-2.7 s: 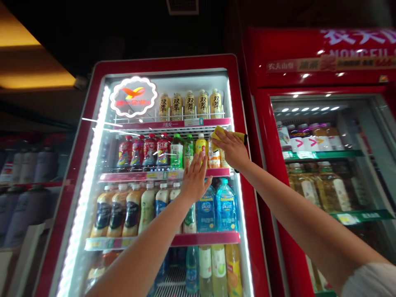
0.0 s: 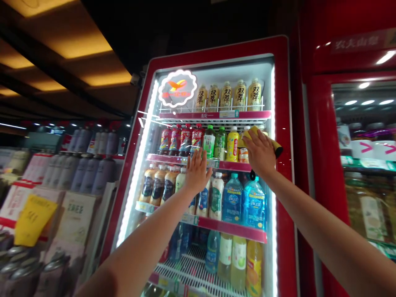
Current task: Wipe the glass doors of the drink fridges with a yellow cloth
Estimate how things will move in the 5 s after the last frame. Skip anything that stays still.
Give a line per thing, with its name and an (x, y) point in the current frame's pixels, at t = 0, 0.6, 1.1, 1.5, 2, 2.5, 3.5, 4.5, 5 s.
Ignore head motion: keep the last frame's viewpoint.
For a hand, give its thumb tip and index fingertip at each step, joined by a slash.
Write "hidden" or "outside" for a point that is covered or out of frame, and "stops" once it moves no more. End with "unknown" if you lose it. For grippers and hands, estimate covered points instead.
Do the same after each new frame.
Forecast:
yellow cleaning cloth: (262, 142) (232, 142) (221, 145) (207, 164) (188, 163) (177, 159) (171, 149) (153, 168) (142, 174)
left hand: (209, 168)/(205, 151) (191, 175)/(190, 157) (182, 176)/(180, 159) (177, 173)/(174, 157) (167, 178)/(163, 160) (162, 182)/(158, 163) (156, 187)/(153, 169) (123, 185)/(120, 168) (116, 189)/(112, 173)
right hand: (249, 147)/(241, 139) (226, 149)/(217, 141) (218, 153)/(208, 146) (200, 173)/(195, 168) (185, 172)/(175, 166) (174, 167)/(166, 161) (162, 155)/(160, 149) (150, 175)/(140, 172) (136, 180)/(128, 176)

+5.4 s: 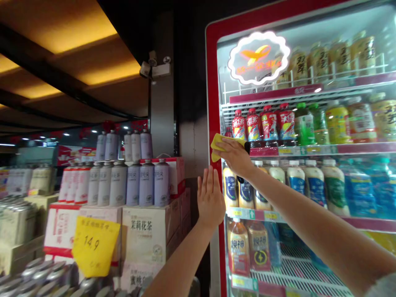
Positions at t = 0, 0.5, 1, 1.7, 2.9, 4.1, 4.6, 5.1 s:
yellow cleaning cloth: (226, 147) (220, 155) (225, 169) (257, 184) (325, 152) outside outside outside
left hand: (215, 190)/(215, 171) (218, 204)/(214, 185) (217, 208)/(214, 188) (232, 197)/(233, 176) (277, 193)/(282, 170) (337, 191)/(354, 168) (370, 193)/(395, 169) outside
right hand: (222, 155)/(212, 152) (215, 163)/(205, 160) (219, 179)/(210, 174) (256, 194)/(241, 192) (317, 165)/(299, 156) outside/(394, 145) outside outside

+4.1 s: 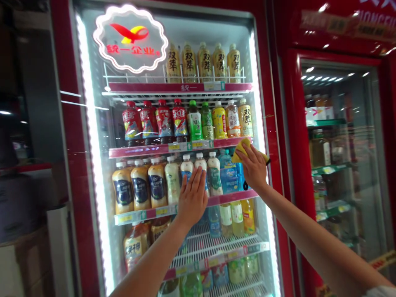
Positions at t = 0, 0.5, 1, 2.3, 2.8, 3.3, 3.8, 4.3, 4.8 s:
yellow cleaning cloth: (249, 153) (258, 152) (266, 154) (275, 176) (269, 174) (253, 170) (248, 193) (240, 186) (222, 185)
left hand: (203, 190)/(205, 171) (223, 187)/(228, 169) (239, 189)/(244, 171) (246, 202)/(247, 183) (233, 208)/(231, 188) (227, 213)/(226, 192) (250, 207)/(251, 185) (251, 197)/(255, 180) (235, 199)/(236, 182)
right hand: (244, 161)/(236, 149) (254, 159)/(245, 148) (262, 160)/(250, 152) (270, 184)/(262, 172) (264, 182)/(259, 168) (248, 179)/(244, 164) (270, 188)/(252, 172) (275, 191)/(268, 183) (260, 194)/(253, 186)

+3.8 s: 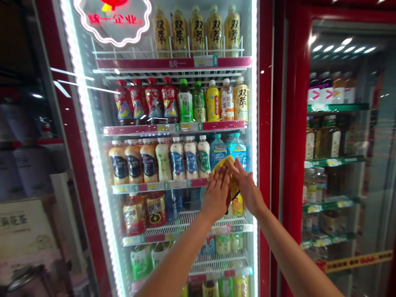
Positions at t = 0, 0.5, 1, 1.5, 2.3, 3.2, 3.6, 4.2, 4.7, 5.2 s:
yellow cleaning cloth: (226, 177) (223, 170) (205, 168) (185, 171) (172, 190) (130, 208) (115, 192) (103, 196) (100, 200) (97, 218)
left hand: (228, 191)/(230, 170) (233, 183)/(238, 166) (217, 183)/(218, 166) (200, 185)/(194, 165) (185, 202)/(184, 185) (146, 213)/(143, 196) (141, 199)/(128, 181) (126, 199)/(110, 183) (119, 202)/(101, 187) (117, 217)/(99, 207)
right hand: (248, 174)/(234, 158) (252, 177)/(249, 170) (235, 179)/(230, 171) (219, 182)/(215, 173) (196, 195)/(191, 181) (166, 214)/(156, 201) (162, 212)/(154, 200) (152, 213)/(143, 201) (145, 216)/(135, 205) (153, 216)/(146, 206)

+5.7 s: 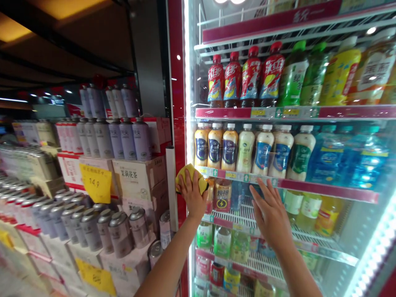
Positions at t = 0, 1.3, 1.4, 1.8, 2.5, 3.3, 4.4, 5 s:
yellow cleaning cloth: (191, 181) (263, 183) (265, 199) (278, 181) (311, 202) (358, 188) outside (367, 210)
left hand: (205, 187)/(196, 172) (276, 198)/(284, 180) (275, 212)/(288, 199) (296, 197)/(300, 177) (316, 215)/(342, 205) (359, 205)/outside outside (365, 224)/outside
right hand: (255, 201)/(248, 186) (313, 213)/(309, 193) (320, 217)/(315, 197) (348, 221)/(338, 200) (385, 225)/(368, 200) outside outside outside

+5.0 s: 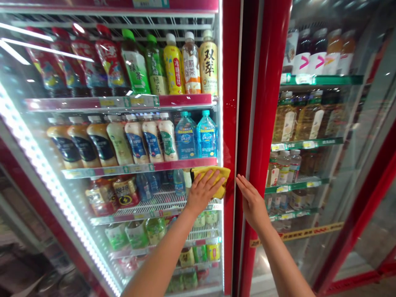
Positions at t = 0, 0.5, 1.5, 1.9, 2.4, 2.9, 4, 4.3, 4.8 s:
yellow cleaning cloth: (210, 181) (196, 185) (163, 194) (158, 198) (142, 200) (126, 209) (70, 226) (63, 213) (79, 223)
left hand: (211, 191)/(223, 182) (200, 193)/(207, 183) (172, 205)/(175, 193) (164, 207)/(170, 196) (144, 209)/(149, 201) (127, 215)/(134, 209) (81, 233)/(75, 217) (78, 224)/(64, 207) (89, 236)/(82, 218)
right hand: (245, 194)/(235, 178) (229, 196)/(220, 182) (207, 205)/(196, 187) (188, 208)/(175, 193) (165, 214)/(149, 198) (150, 220)/(133, 205) (112, 231)/(86, 221) (111, 227)/(89, 217) (117, 235)/(98, 222)

